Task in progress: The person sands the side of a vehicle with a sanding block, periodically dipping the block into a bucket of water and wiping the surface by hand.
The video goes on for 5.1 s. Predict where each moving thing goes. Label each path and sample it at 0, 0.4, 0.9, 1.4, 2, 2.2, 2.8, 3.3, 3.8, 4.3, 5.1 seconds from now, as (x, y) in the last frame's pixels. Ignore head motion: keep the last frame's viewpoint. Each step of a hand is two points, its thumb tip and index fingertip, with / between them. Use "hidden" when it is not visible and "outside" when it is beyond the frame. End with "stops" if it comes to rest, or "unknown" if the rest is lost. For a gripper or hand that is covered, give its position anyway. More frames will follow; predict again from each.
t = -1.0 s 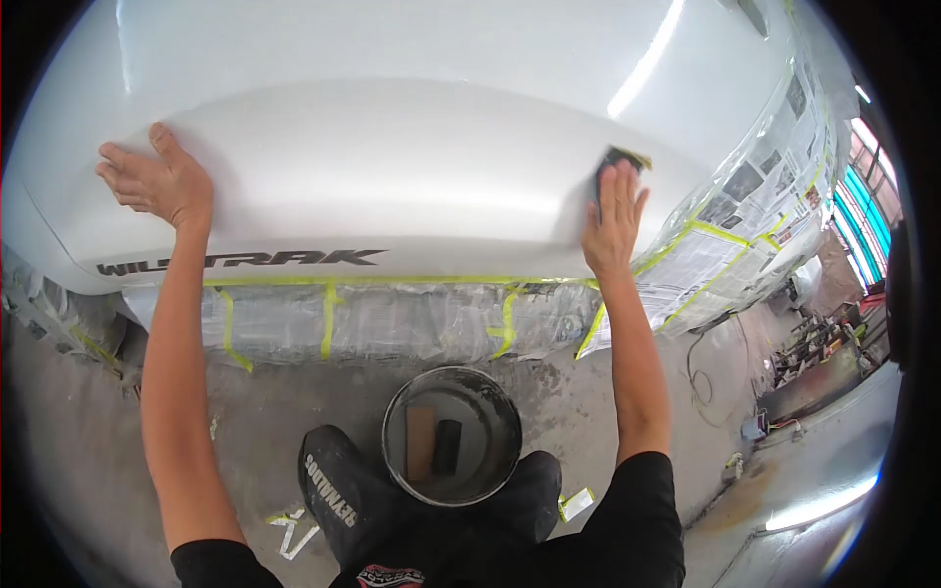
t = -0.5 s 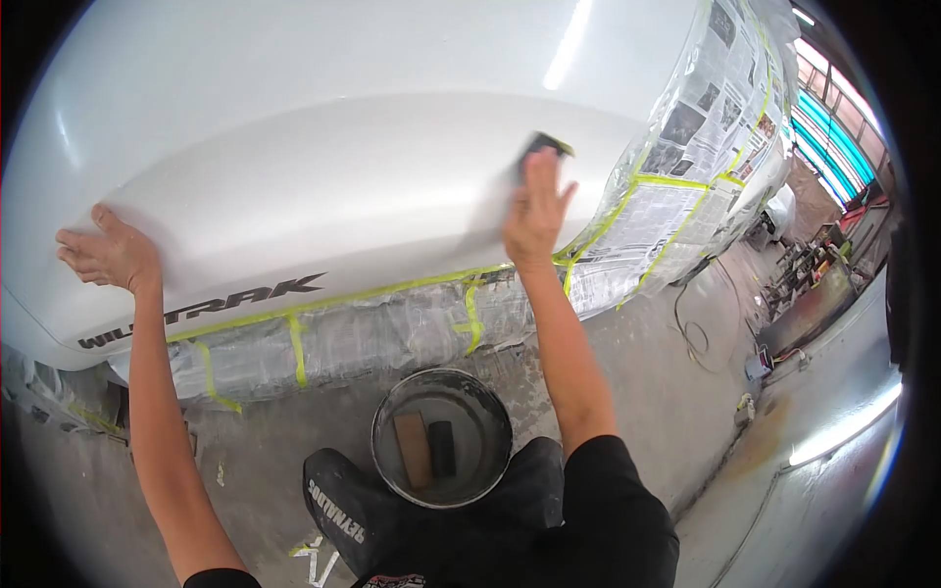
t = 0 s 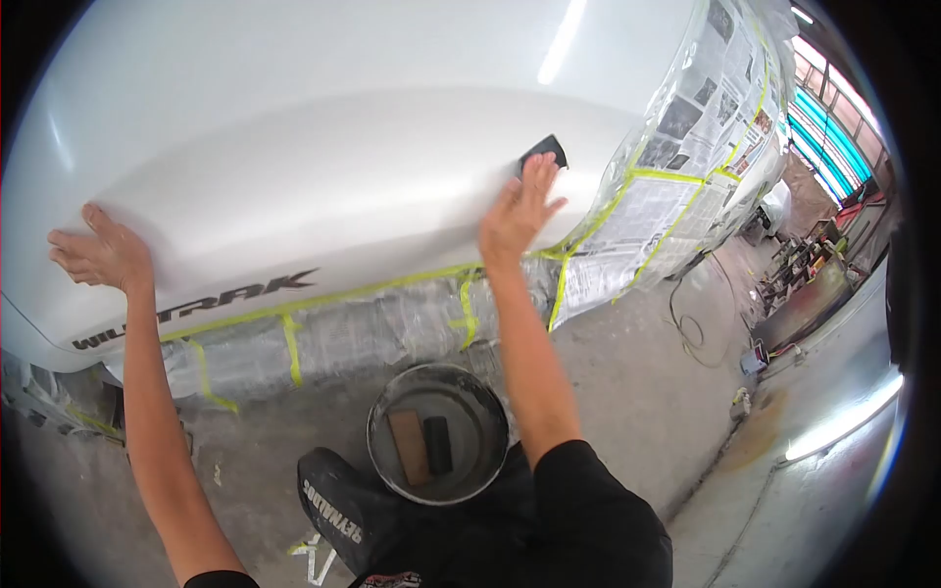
black and yellow sanding block: (541, 159) (529, 127) (544, 118) (523, 123) (415, 109) (256, 145) (394, 114) (544, 112) (560, 146) (590, 170) (477, 150)
right hand: (502, 184)/(527, 153) (476, 161)/(490, 126) (494, 146)/(512, 112) (475, 152)/(493, 115) (399, 159)/(388, 112) (289, 182)/(256, 140) (371, 156)/(352, 116) (495, 145)/(506, 109) (499, 154)/(534, 135) (547, 166)/(571, 155) (453, 190)/(464, 153)

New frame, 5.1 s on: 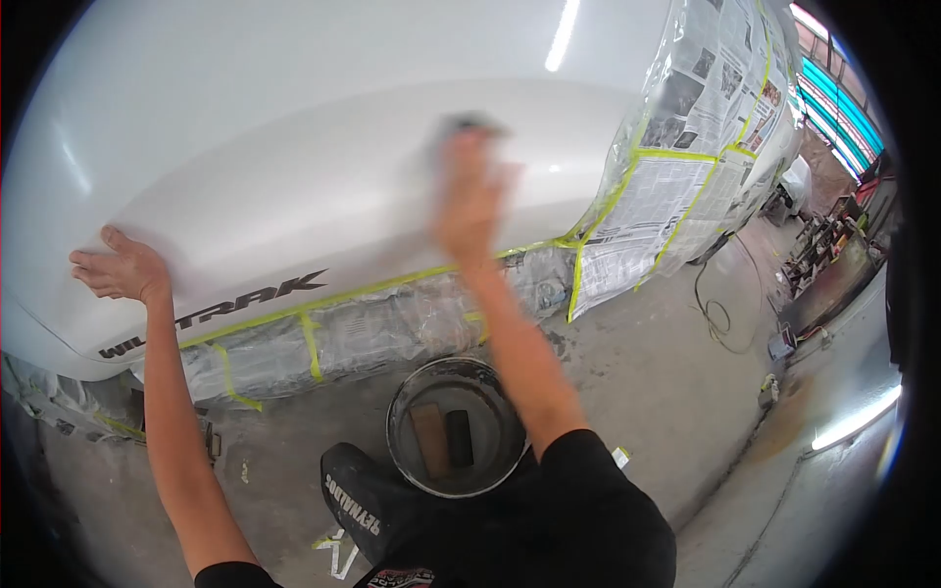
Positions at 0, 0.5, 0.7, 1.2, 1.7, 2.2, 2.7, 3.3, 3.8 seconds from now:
black and yellow sanding block: (468, 144) (419, 169) (432, 162) (373, 156) (429, 125) (417, 106) (373, 133) (504, 132) (583, 144)
right hand: (448, 185)/(455, 148) (432, 203)/(403, 167) (439, 194)/(406, 162) (378, 187)/(345, 162) (437, 159)/(405, 128) (399, 149)/(415, 103) (374, 163)/(396, 109) (468, 166)/(480, 130) (542, 159)/(564, 136)

